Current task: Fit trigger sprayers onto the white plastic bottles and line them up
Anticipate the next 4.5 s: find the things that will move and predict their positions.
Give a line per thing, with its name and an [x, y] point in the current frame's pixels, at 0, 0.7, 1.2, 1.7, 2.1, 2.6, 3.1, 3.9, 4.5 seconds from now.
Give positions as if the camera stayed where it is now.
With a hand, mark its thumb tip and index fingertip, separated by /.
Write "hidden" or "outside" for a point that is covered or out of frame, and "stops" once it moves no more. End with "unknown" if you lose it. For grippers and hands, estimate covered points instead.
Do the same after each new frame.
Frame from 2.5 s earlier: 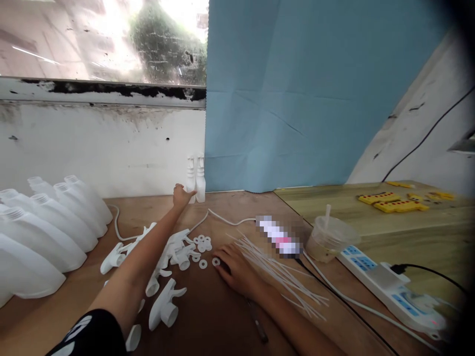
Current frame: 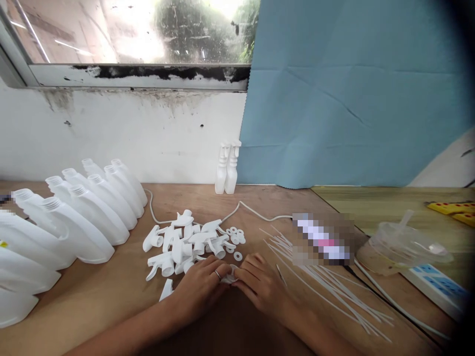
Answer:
white trigger sprayer: [229, 276] [237, 273] [236, 273] [235, 273] [235, 273] [232, 275] [231, 275] [235, 260] [264, 236]
thin plastic dip tube: hidden hidden [293, 273] [340, 263] [268, 245] [261, 255] [255, 263] [208, 207] [247, 205]
left hand: [227, 283]/[233, 276] [221, 280]/[233, 272] [221, 279]/[233, 269] [221, 280]/[231, 266] [222, 282]/[233, 262] [222, 283]/[234, 264] [222, 282]/[234, 264] [229, 267]/[224, 254] [100, 221]/[31, 207]
right hand: [235, 279]/[235, 282] [273, 242]/[268, 244] [276, 246]/[269, 241] [322, 221]/[321, 210] [246, 257]/[240, 256] [237, 267]/[233, 270] [237, 268]/[234, 275] [242, 264]/[242, 246] [268, 239]/[267, 230]

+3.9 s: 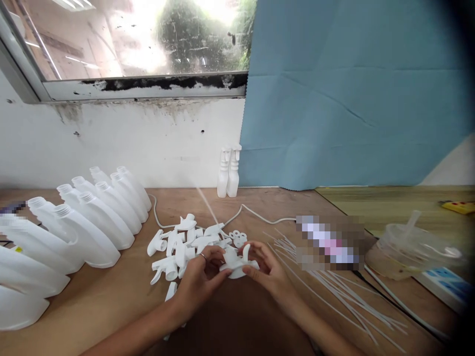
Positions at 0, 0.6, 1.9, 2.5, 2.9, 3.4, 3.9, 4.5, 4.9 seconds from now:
white trigger sprayer: [237, 263] [266, 239] [303, 225] [302, 225] [302, 228] [276, 236] [253, 255] [260, 260] [260, 261]
white plastic bottle: [89, 239] [89, 239] [169, 227] [176, 219] [165, 241] [176, 250] [193, 264] [197, 266] [197, 266]
thin plastic dip tube: [210, 211] [249, 208] [252, 215] [251, 214] [251, 222] [243, 236] hidden hidden hidden
left hand: [231, 271]/[227, 257] [107, 226]/[46, 214] [171, 231]/[180, 210] [180, 230]/[181, 203] [178, 251]/[183, 222] [185, 260]/[194, 231] [199, 279]/[213, 247] [202, 284]/[217, 251] [205, 286]/[219, 253]
right hand: [244, 267]/[244, 249] [271, 242]/[270, 233] [309, 226]/[310, 219] [309, 226]/[310, 221] [307, 227]/[310, 221] [281, 235]/[280, 226] [257, 253]/[254, 241] [248, 264]/[252, 255] [248, 264]/[252, 255]

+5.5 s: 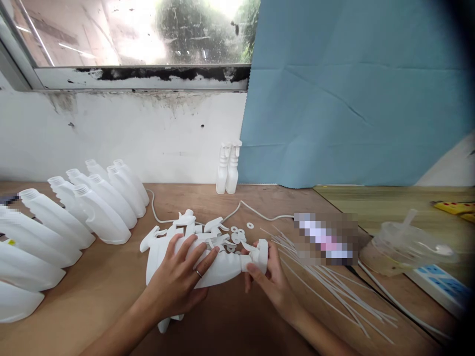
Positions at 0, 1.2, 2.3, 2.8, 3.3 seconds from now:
white trigger sprayer: [259, 257] [265, 261] [284, 267] [271, 211] [192, 148]
white plastic bottle: [196, 263] [201, 268] [212, 275] [212, 255] [201, 179]
left hand: [205, 281]/[219, 249] [210, 282]/[220, 255] [222, 301]/[226, 256] [198, 239]/[201, 235] [202, 185]/[194, 183]
right hand: [248, 259]/[254, 250] [250, 261]/[254, 253] [255, 280]/[250, 241] [275, 256]/[258, 229] [272, 237]/[267, 235]

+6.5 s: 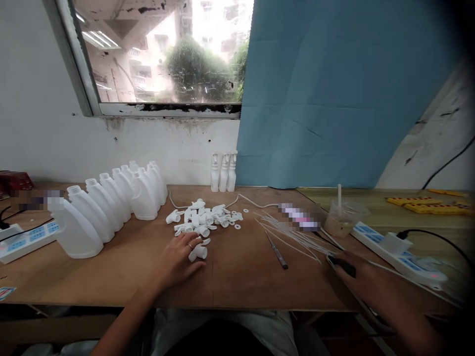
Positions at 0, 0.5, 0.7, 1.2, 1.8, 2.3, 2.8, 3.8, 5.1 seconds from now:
black smartphone in pale case: [365, 287] [374, 295] stops
white trigger sprayer: hidden hidden hidden [207, 219] [231, 236] [225, 234] [227, 235] [226, 236] [231, 236]
small white ring washer: hidden hidden hidden hidden [243, 219] [227, 232] hidden hidden hidden
left hand: [202, 261]/[203, 241] [185, 205]/[186, 203] [214, 220]/[215, 212] [210, 222]/[211, 214] [228, 234]/[228, 235] [227, 242]/[226, 233] [227, 242]/[223, 227] [227, 239]/[224, 233] [225, 241]/[226, 231]

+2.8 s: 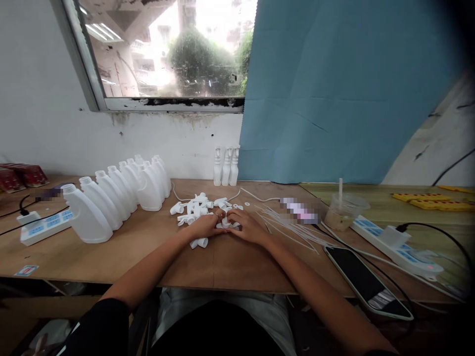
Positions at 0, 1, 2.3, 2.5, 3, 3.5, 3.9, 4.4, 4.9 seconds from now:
thin plastic dip tube: hidden hidden [262, 212] [266, 196] [262, 188] [258, 190] [257, 189] [255, 188] [245, 194]
right hand: [228, 228]/[227, 226] [228, 225]/[226, 224] [275, 226]/[275, 227] [271, 211]/[273, 212] [249, 195]/[253, 195] [247, 196]/[251, 196] [247, 197]/[250, 197] [244, 200]/[245, 197] [228, 217]/[230, 221]

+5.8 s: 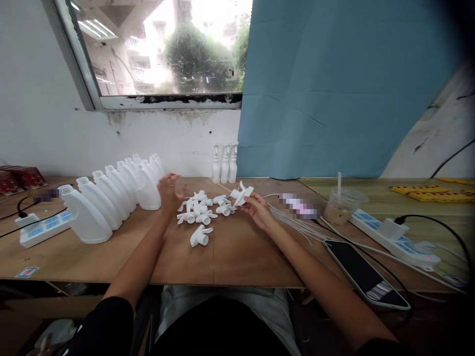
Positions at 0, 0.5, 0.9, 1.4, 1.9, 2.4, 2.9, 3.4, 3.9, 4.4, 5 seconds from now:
white plastic bottle: [148, 188] [155, 179] [185, 193] [189, 194] [210, 203] [211, 204] stops
white trigger sprayer: [242, 194] [253, 191] [274, 185] [277, 184] [249, 199] [247, 200] [249, 199] [249, 198] [249, 199] [252, 198] [250, 194]
thin plastic dip tube: [223, 186] [232, 184] [238, 185] [240, 187] hidden hidden hidden hidden hidden hidden hidden
left hand: [185, 186]/[179, 178] [165, 187]/[148, 181] [190, 199]/[187, 182] [193, 203]/[193, 185] [211, 213]/[216, 194] [212, 215]/[218, 196] [213, 215]/[219, 197] [214, 216]/[220, 197] [214, 216]/[220, 197] [215, 216]/[220, 197] [215, 214]/[218, 194]
right hand: [244, 198]/[247, 198] [256, 192]/[259, 194] [277, 185]/[281, 185] [279, 185]/[283, 183] [246, 203]/[249, 195] [239, 204]/[245, 199] [241, 202]/[246, 198] [241, 202]/[247, 197] [241, 202]/[247, 197] [241, 202]/[247, 196] [239, 208]/[239, 192]

